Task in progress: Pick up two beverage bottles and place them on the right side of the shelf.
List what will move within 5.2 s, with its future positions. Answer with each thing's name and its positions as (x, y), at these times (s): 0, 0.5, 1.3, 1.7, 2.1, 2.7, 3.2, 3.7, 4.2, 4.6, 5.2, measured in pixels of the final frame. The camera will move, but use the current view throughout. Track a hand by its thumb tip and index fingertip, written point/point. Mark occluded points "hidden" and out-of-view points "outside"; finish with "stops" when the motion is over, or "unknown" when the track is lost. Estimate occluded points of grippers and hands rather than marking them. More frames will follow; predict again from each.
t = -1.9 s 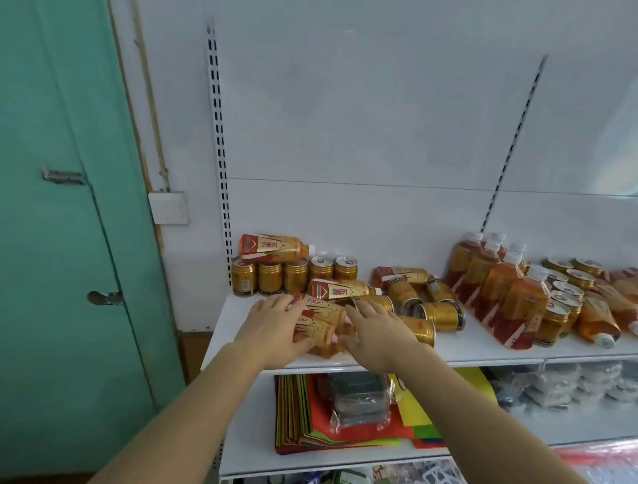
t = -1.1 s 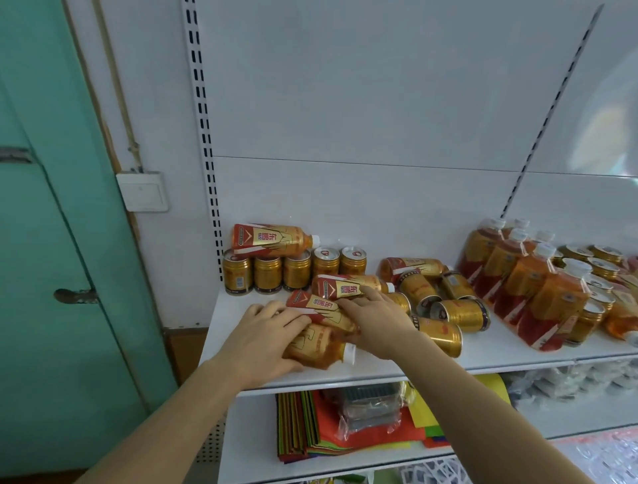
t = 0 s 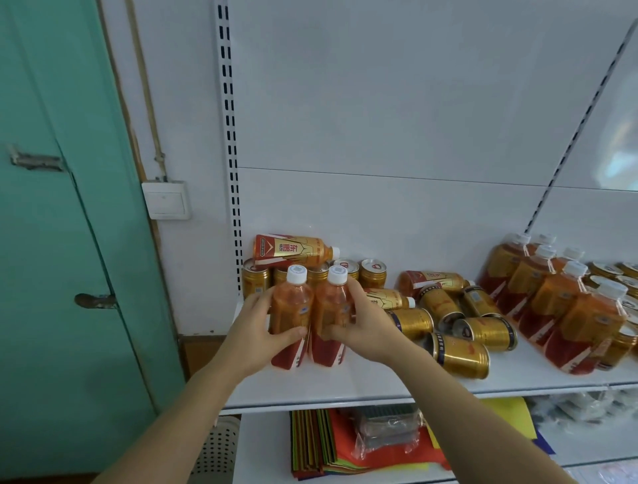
amber drink bottle with white cap: (290, 321) (300, 314) outside outside outside outside outside outside outside outside outside
amber drink bottle with white cap: (331, 319) (336, 334) outside outside outside outside outside outside outside outside outside
left hand: (308, 328)/(290, 290) (319, 328)/(294, 289) outside outside outside outside outside outside outside outside outside
right hand: (324, 334)/(333, 280) (325, 342)/(340, 293) outside outside outside outside outside outside outside outside outside

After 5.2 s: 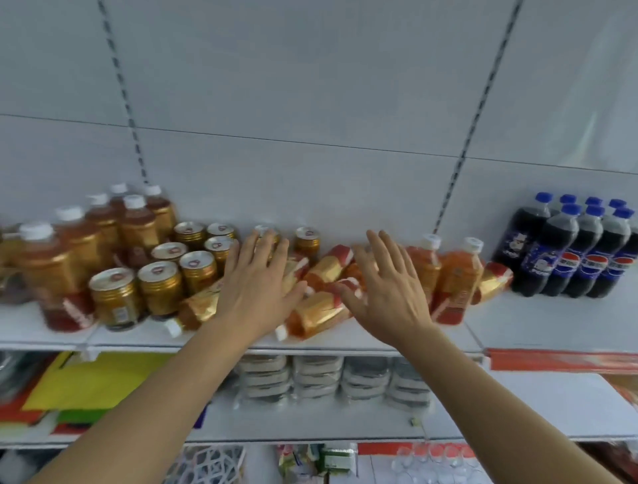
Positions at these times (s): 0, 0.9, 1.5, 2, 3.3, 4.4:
left hand: (306, 278)/(285, 238) outside outside outside outside outside
right hand: (338, 283)/(356, 246) outside outside outside outside outside

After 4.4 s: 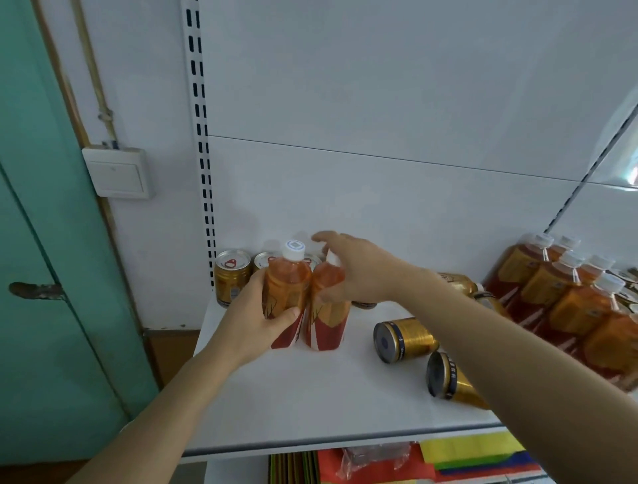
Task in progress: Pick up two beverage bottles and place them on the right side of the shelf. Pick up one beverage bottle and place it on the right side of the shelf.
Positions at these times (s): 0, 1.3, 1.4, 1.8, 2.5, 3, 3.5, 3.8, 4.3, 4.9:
amber drink bottle with white cap: (286, 297) outside outside outside outside outside outside outside outside outside
amber drink bottle with white cap: (329, 304) outside outside outside outside outside outside outside outside outside
left hand: (301, 310)/(286, 271) outside outside outside outside outside outside outside outside outside
right hand: (315, 302)/(313, 241) outside outside outside outside outside outside outside outside outside

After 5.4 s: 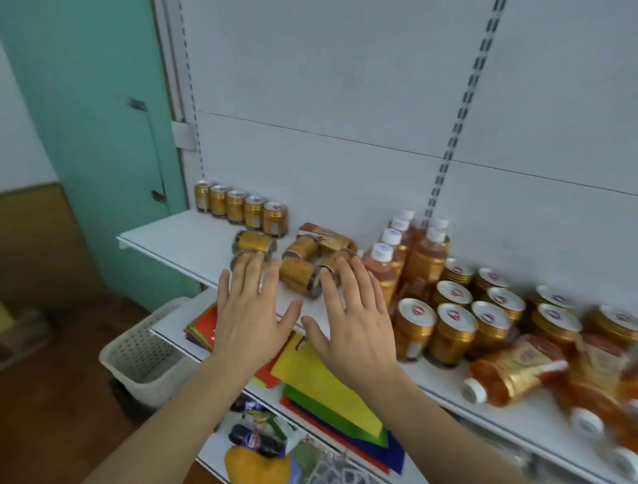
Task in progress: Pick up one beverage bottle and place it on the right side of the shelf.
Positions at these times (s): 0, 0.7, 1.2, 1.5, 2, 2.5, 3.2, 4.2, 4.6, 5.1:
amber drink bottle with white cap: (327, 237) (327, 237) (327, 237) (326, 239) (318, 221) (308, 207) (297, 182) (448, 437) outside outside
left hand: (298, 301)/(275, 263) (272, 239)/(271, 214) (304, 235)/(308, 214) (314, 244)/(318, 224) (315, 240)/(319, 222) (308, 235)/(309, 220) (295, 214)/(300, 190) (438, 410)/(471, 345) outside outside
right hand: (308, 314)/(329, 273) (308, 248)/(331, 229) (326, 256)/(340, 234) (328, 254)/(340, 242) (319, 234)/(328, 215) (308, 219)/(331, 187) (308, 191)/(322, 146) (463, 435)/(573, 349) outside outside

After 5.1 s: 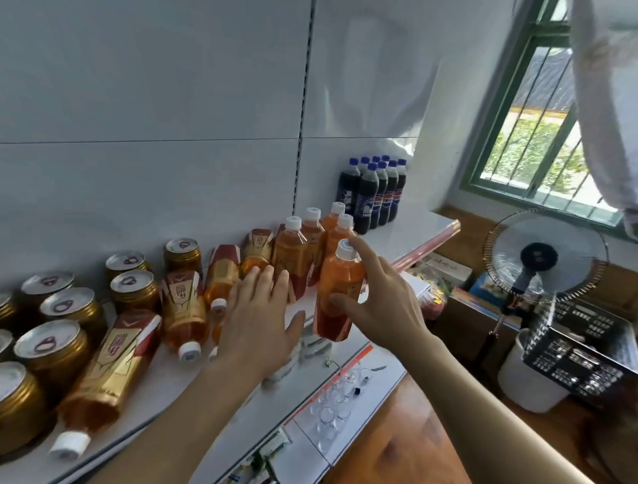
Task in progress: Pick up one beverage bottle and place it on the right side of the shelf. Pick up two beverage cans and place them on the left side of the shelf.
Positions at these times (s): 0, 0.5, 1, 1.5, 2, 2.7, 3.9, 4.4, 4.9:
amber drink bottle with white cap: (339, 293) (323, 268) (335, 270) (380, 248) (359, 238) hidden hidden hidden hidden
gold drink can: (135, 293) (135, 293) (135, 293) (135, 293) (135, 293) (135, 293) (135, 293) (145, 277) (77, 261)
gold drink can: (183, 256) (183, 256) (183, 256) (183, 256) (183, 256) (183, 256) (183, 256) (181, 244) (137, 234)
left hand: (304, 308)/(284, 269) (309, 286)/(282, 260) (316, 281)/(286, 258) (335, 276)/(308, 248) (328, 276)/(305, 249) (294, 282)/(266, 250) (158, 290)/(129, 269) (166, 275)/(132, 253) (104, 249)/(53, 222)
right hand: (330, 296)/(353, 239) (315, 272)/(327, 228) (325, 273)/(335, 231) (372, 246)/(385, 212) (351, 236)/(363, 204) (345, 215)/(345, 187) (174, 262)/(182, 240) (177, 246)/(180, 235) (128, 237)/(132, 216)

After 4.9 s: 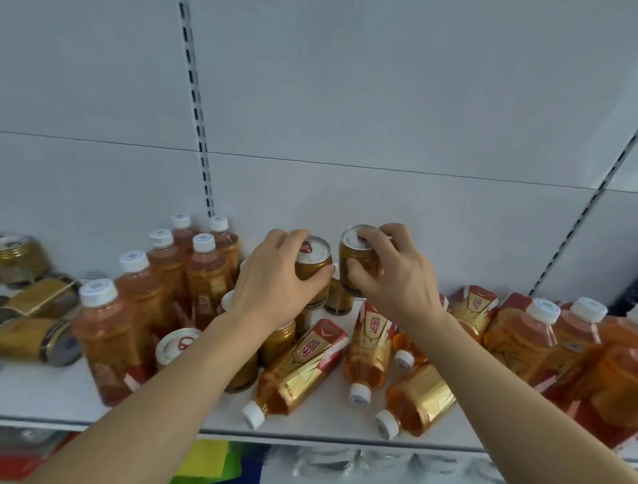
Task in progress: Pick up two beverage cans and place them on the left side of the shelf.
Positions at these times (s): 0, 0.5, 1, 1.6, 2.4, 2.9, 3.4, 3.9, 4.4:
gold drink can: (311, 269) outside outside outside outside outside outside hidden hidden
gold drink can: (360, 259) (127, 344) outside outside outside outside outside hidden hidden
left hand: (332, 265)/(309, 229) (67, 367)/(67, 295) outside outside outside outside outside outside (163, 426)/(192, 350)
right hand: (353, 259)/(362, 239) (132, 345)/(153, 294) outside outside outside outside outside outside/(15, 444) (166, 459)/(227, 404)

